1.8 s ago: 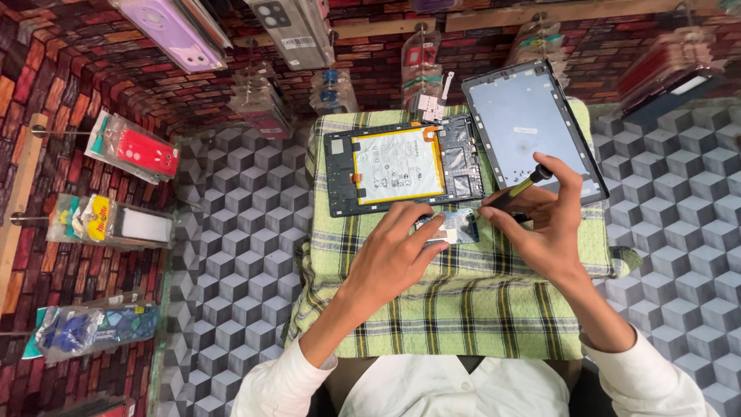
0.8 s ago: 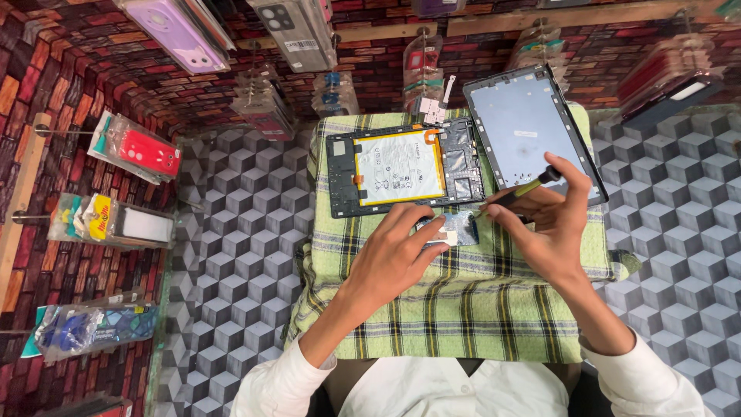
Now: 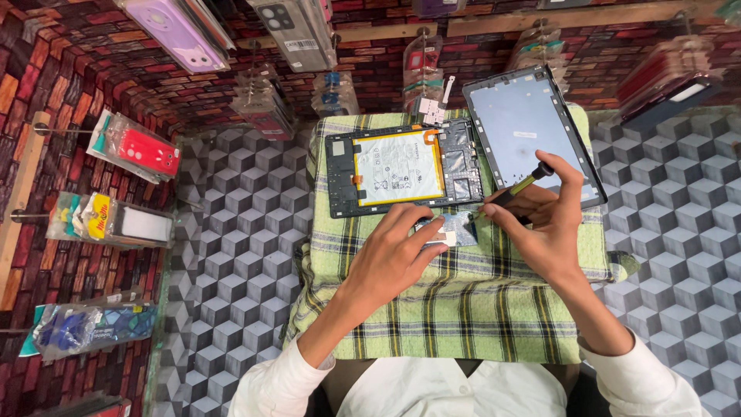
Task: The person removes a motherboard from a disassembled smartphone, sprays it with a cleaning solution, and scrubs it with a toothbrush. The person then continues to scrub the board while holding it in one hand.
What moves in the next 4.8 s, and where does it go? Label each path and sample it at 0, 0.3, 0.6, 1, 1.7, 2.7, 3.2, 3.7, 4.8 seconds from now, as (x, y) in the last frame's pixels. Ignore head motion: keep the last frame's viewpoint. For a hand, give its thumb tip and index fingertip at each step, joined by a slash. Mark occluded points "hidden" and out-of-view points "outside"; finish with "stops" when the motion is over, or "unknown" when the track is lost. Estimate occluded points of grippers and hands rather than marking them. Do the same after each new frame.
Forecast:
black and green screwdriver: (507, 195) (507, 197) (503, 201) (502, 200) (498, 202) (496, 205) (495, 204) (493, 209) (490, 214)
right hand: (492, 207)/(538, 155) (494, 207)/(542, 158) (490, 212)/(531, 166) (489, 212)/(529, 164) (487, 214)/(524, 164) (485, 215)/(521, 168) (485, 214)/(522, 166) (481, 220)/(516, 176) (481, 220)/(510, 186)

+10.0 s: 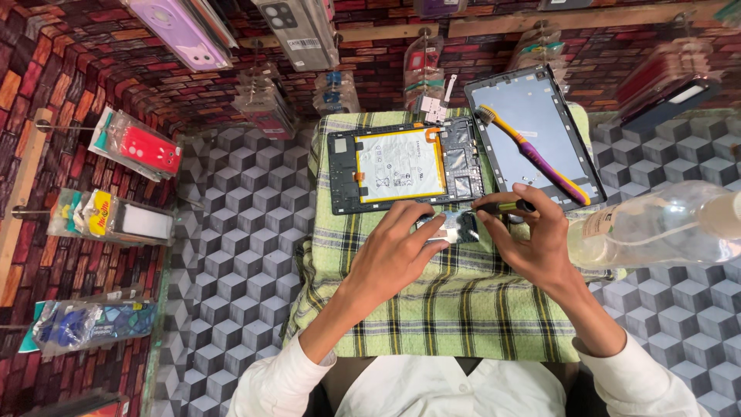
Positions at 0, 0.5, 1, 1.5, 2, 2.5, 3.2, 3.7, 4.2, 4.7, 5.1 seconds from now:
right hand: (486, 215)/(515, 180) (485, 215)/(514, 182) (481, 218)/(510, 191) (482, 218)/(515, 193) (481, 215)/(512, 189) (480, 217)/(508, 189) (481, 214)/(509, 185) (481, 216)/(508, 189) (476, 219)/(501, 193) (475, 220)/(498, 196) (474, 222)/(494, 196)

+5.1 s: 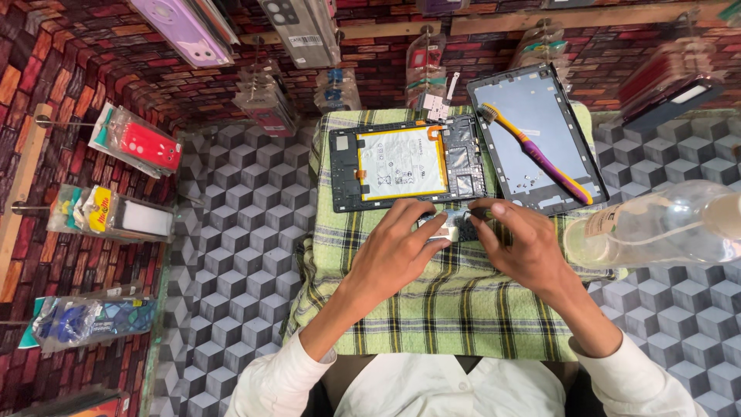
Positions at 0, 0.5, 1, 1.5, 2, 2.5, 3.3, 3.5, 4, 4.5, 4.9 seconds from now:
black and green screwdriver: (484, 213) (498, 227) (516, 227) (525, 227) (515, 220) (450, 224) stops
blue motherboard: (453, 226) (456, 224) (409, 236) (425, 209) (440, 181) (445, 142) (457, 128) (453, 131) (457, 136) stops
clear spray bottle: (654, 227) (654, 227) (654, 227) (654, 227) (654, 227) (654, 227) (654, 227) (665, 219) (556, 204) (546, 174) (552, 174)
left hand: (445, 244)/(442, 217) (444, 244)/(445, 214) (429, 245)/(439, 206) outside/(453, 414) (408, 176)/(408, 164) (414, 138)/(429, 93) (400, 94)/(449, 60) (414, 98)/(461, 64) (410, 99)/(474, 76) stops
right hand: (475, 220)/(496, 194) (480, 224)/(516, 227) (500, 220)/(565, 232) (505, 224)/(575, 233) (497, 218)/(528, 225) (462, 239)/(447, 213) (638, 238)/(721, 179) (622, 244)/(723, 165) (529, 211)/(468, 128) (526, 183)/(487, 104) (538, 189)/(494, 125)

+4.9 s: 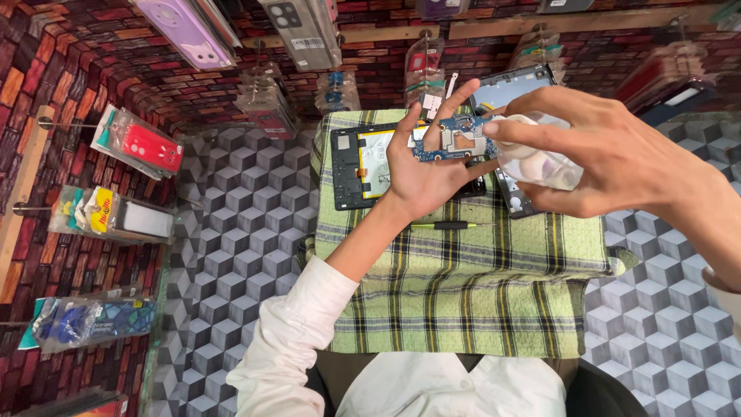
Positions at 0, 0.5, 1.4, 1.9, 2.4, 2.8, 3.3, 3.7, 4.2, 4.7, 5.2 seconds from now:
blue motherboard: (456, 139) (457, 139) (453, 140) (449, 140) (441, 144) (424, 145) (451, 137) stops
clear spray bottle: (546, 169) (559, 174) (543, 186) (553, 187) (530, 186) (566, 170) (526, 154) (530, 157) (544, 195) (552, 189) (562, 171)
left hand: (414, 102)/(474, 82) (417, 104)/(474, 85) (412, 101)/(474, 90) (410, 102)/(469, 87) (408, 100)/(477, 91) (403, 97)/(476, 94) stops
right hand: (534, 187)/(491, 124) (546, 189)/(492, 114) (497, 175)/(473, 111) (506, 172)/(479, 108) (483, 176)/(447, 126) (464, 174)/(427, 142) (506, 153)/(494, 110) (513, 162)/(501, 117) (503, 181)/(491, 142) (489, 166)/(486, 103) (508, 149)/(530, 83)

